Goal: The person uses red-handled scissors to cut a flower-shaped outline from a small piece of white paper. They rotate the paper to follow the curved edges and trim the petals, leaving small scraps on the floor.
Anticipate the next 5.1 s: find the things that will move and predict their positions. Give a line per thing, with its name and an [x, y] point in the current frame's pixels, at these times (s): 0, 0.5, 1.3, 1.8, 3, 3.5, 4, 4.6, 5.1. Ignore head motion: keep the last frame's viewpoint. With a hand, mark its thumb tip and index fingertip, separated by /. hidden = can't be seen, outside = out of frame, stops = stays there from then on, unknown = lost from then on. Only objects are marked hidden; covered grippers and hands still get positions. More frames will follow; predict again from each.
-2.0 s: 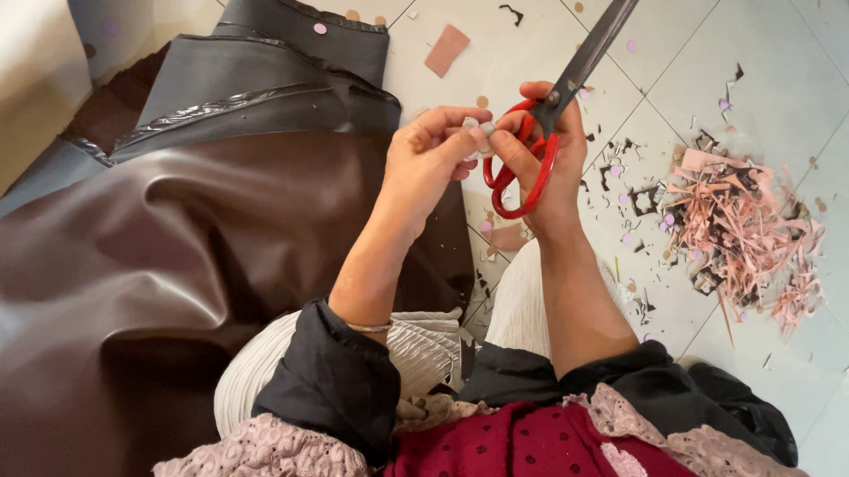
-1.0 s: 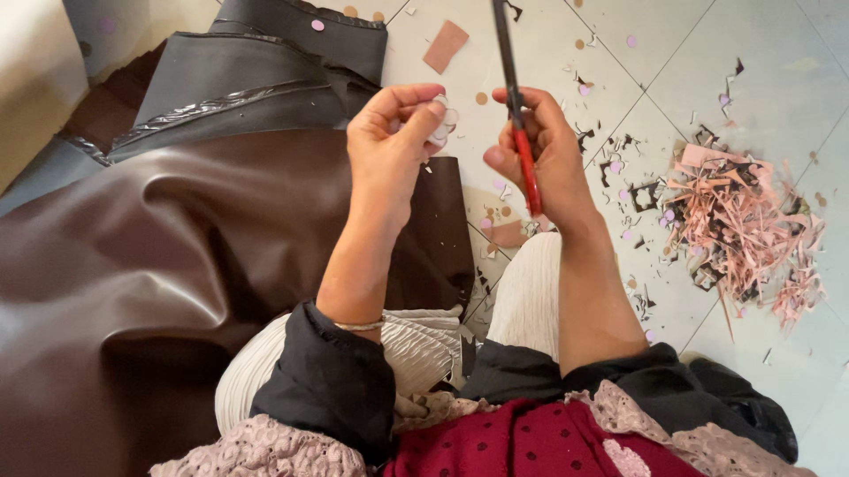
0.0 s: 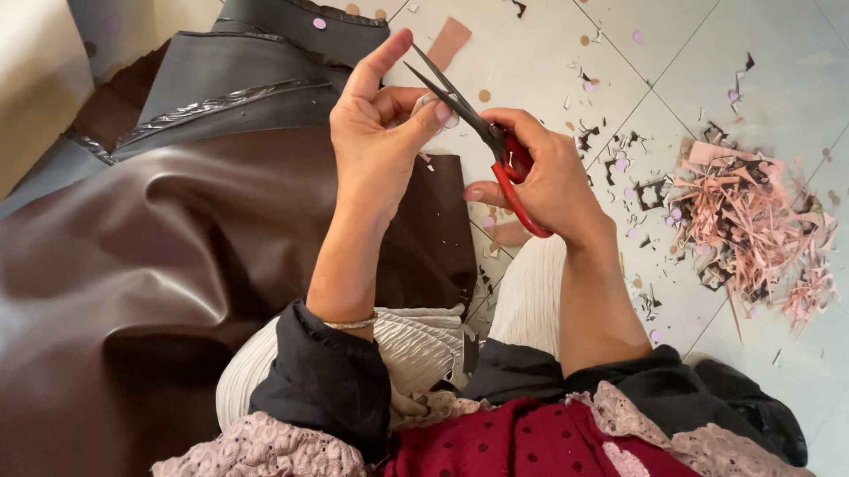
red-handled scissors: [492, 136] [496, 136] [525, 158] [527, 161] [572, 114] [588, 108] [524, 135] [504, 154] [506, 157]
white paper flower cutout: [438, 111] [437, 112] [450, 143] [451, 139] [508, 136] [508, 146] [460, 98] [470, 105] [474, 106]
left hand: [446, 106]/[403, 35] [443, 106]/[398, 20] [452, 145]/[402, 0] [453, 135]/outside [478, 116]/[494, 109] [497, 153]/[504, 124] [463, 113]/[454, 85] [477, 117]/[465, 98] [478, 116]/[469, 97]
right hand: [460, 201]/[482, 120] [457, 200]/[487, 109] [482, 200]/[528, 116] [484, 204]/[524, 124] [518, 155]/[543, 99] [539, 146]/[557, 90] [525, 181]/[496, 113] [507, 209]/[479, 129] [522, 204]/[472, 145]

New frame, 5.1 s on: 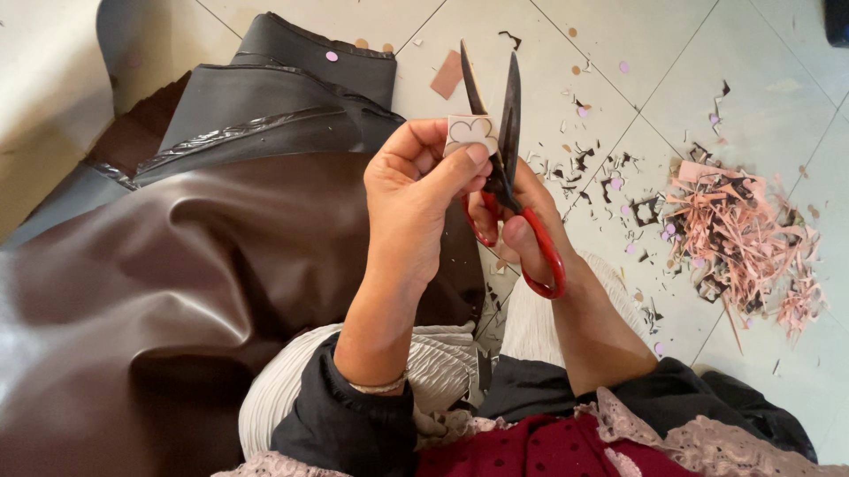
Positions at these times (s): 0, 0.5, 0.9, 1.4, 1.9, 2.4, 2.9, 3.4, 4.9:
white paper flower cutout: [471, 138] [468, 138] [466, 138] [414, 114] [389, 85] [397, 82] [400, 84] [398, 84] [409, 107]
left hand: [475, 146]/[466, 129] [472, 147]/[468, 128] [470, 147]/[464, 130] [416, 128]/[416, 110] [391, 107]/[375, 75] [391, 104]/[381, 77] [395, 105]/[385, 81] [391, 106]/[381, 83] [401, 115]/[396, 86]
right hand: [521, 226]/[469, 173] [522, 227]/[473, 181] [524, 225]/[473, 188] [498, 230]/[480, 174] [482, 236]/[482, 189] [476, 239]/[477, 193] [475, 237]/[480, 200] [471, 236]/[479, 207] [498, 237]/[498, 182]

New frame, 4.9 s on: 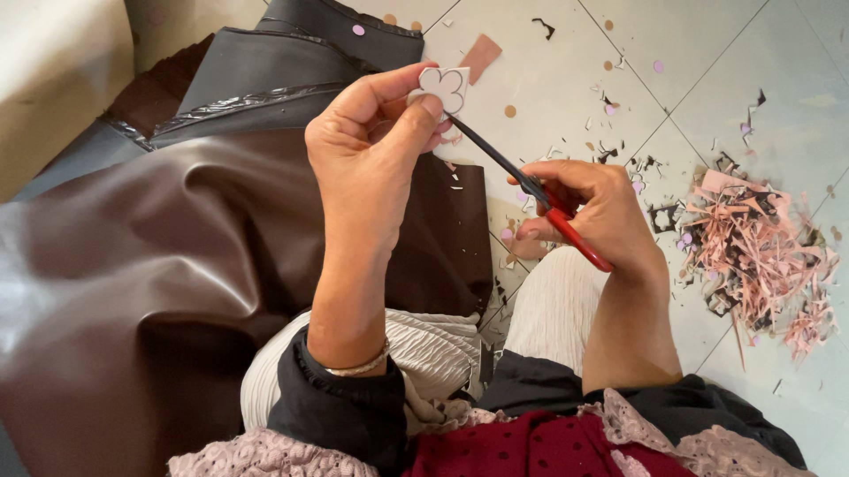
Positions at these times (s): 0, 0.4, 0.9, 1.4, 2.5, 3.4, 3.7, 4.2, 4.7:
red-handled scissors: [535, 189] [536, 195] [534, 190] [576, 126] [563, 122] [504, 157] [504, 158] [508, 160] [514, 156]
white paper flower cutout: [442, 90] [447, 99] [444, 95] [497, 130] [497, 142] [462, 116] [470, 119] [477, 120] [456, 114]
left hand: [432, 98]/[429, 68] [437, 105]/[438, 77] [430, 101]/[427, 73] [492, 138]/[489, 125] [486, 143]/[480, 136] [462, 119]/[450, 110] [472, 122]/[462, 111] [478, 121]/[470, 113] [458, 117]/[454, 104]
right hand: [516, 232]/[520, 176] [518, 244]/[524, 193] [522, 240]/[522, 193] [517, 169]/[547, 112] [512, 154]/[530, 114] [504, 209]/[477, 144] [511, 212]/[475, 153] [532, 209]/[480, 158] [529, 204]/[487, 161]

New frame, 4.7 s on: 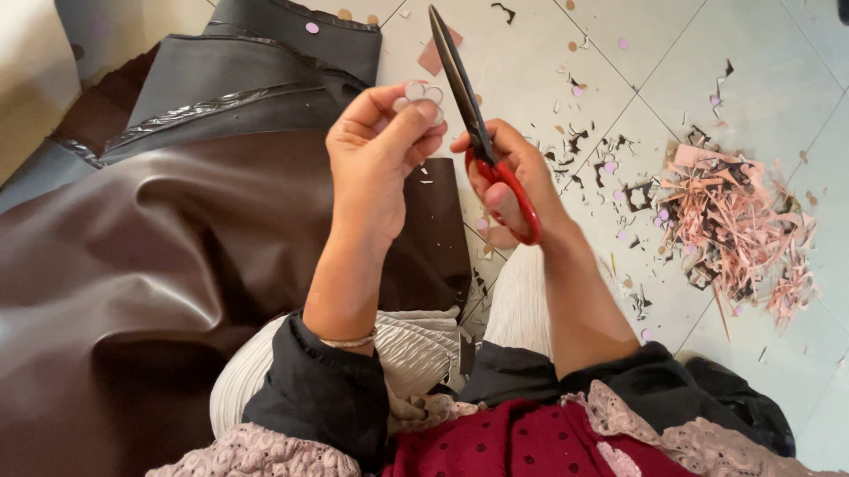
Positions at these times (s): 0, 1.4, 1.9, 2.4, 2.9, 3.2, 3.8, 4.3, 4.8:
red-handled scissors: [482, 142] [482, 156] [485, 157] [488, 162] [501, 159] [502, 163] [505, 165] [503, 167] [544, 102]
white paper flower cutout: [421, 102] [377, 55] [382, 55] [370, 59] [391, 67] [395, 71] [405, 78] [404, 79] [434, 88]
left hand: [422, 105]/[418, 92] [384, 71]/[361, 34] [389, 68]/[368, 30] [380, 71]/[360, 38] [390, 82]/[371, 39] [395, 86]/[374, 41] [399, 88]/[391, 47] [398, 92]/[388, 50] [429, 103]/[419, 84]
right hand: [496, 191]/[457, 149] [470, 209]/[467, 159] [470, 204]/[469, 165] [474, 216]/[474, 166] [485, 209]/[486, 159] [489, 212]/[488, 161] [493, 212]/[488, 167] [491, 212]/[490, 181] [499, 164]/[515, 98]

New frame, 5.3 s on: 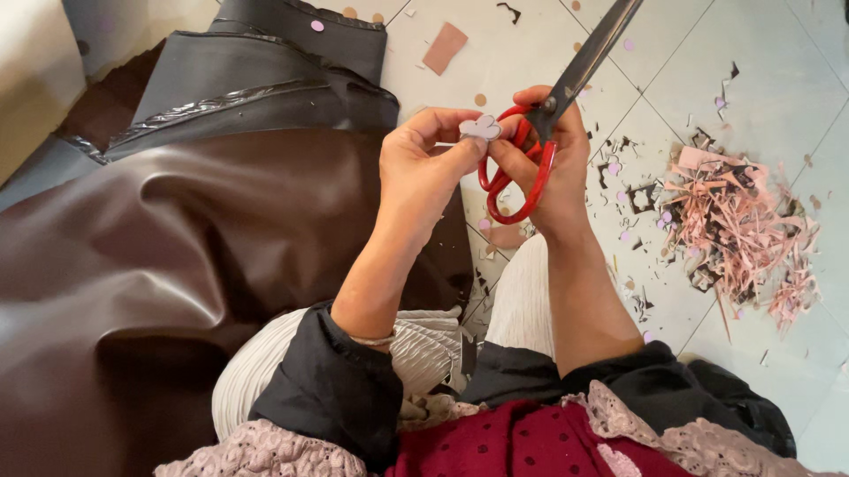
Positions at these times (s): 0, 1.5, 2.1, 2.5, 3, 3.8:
red-handled scissors: [549, 109] [541, 100] [481, 136] [484, 138] [531, 101] [524, 105]
white paper flower cutout: [480, 130] [458, 133] [445, 113] [447, 115] [479, 131] [457, 103]
left hand: [478, 138]/[477, 117] [459, 125]/[460, 111] [450, 106]/[427, 75] [452, 106]/[430, 71] [469, 122]/[467, 112] [447, 105]/[441, 100]
right hand: [493, 140]/[517, 99] [509, 122]/[513, 94] [474, 177]/[463, 137] [480, 179]/[463, 142] [483, 146]/[504, 96] [485, 139]/[496, 100]

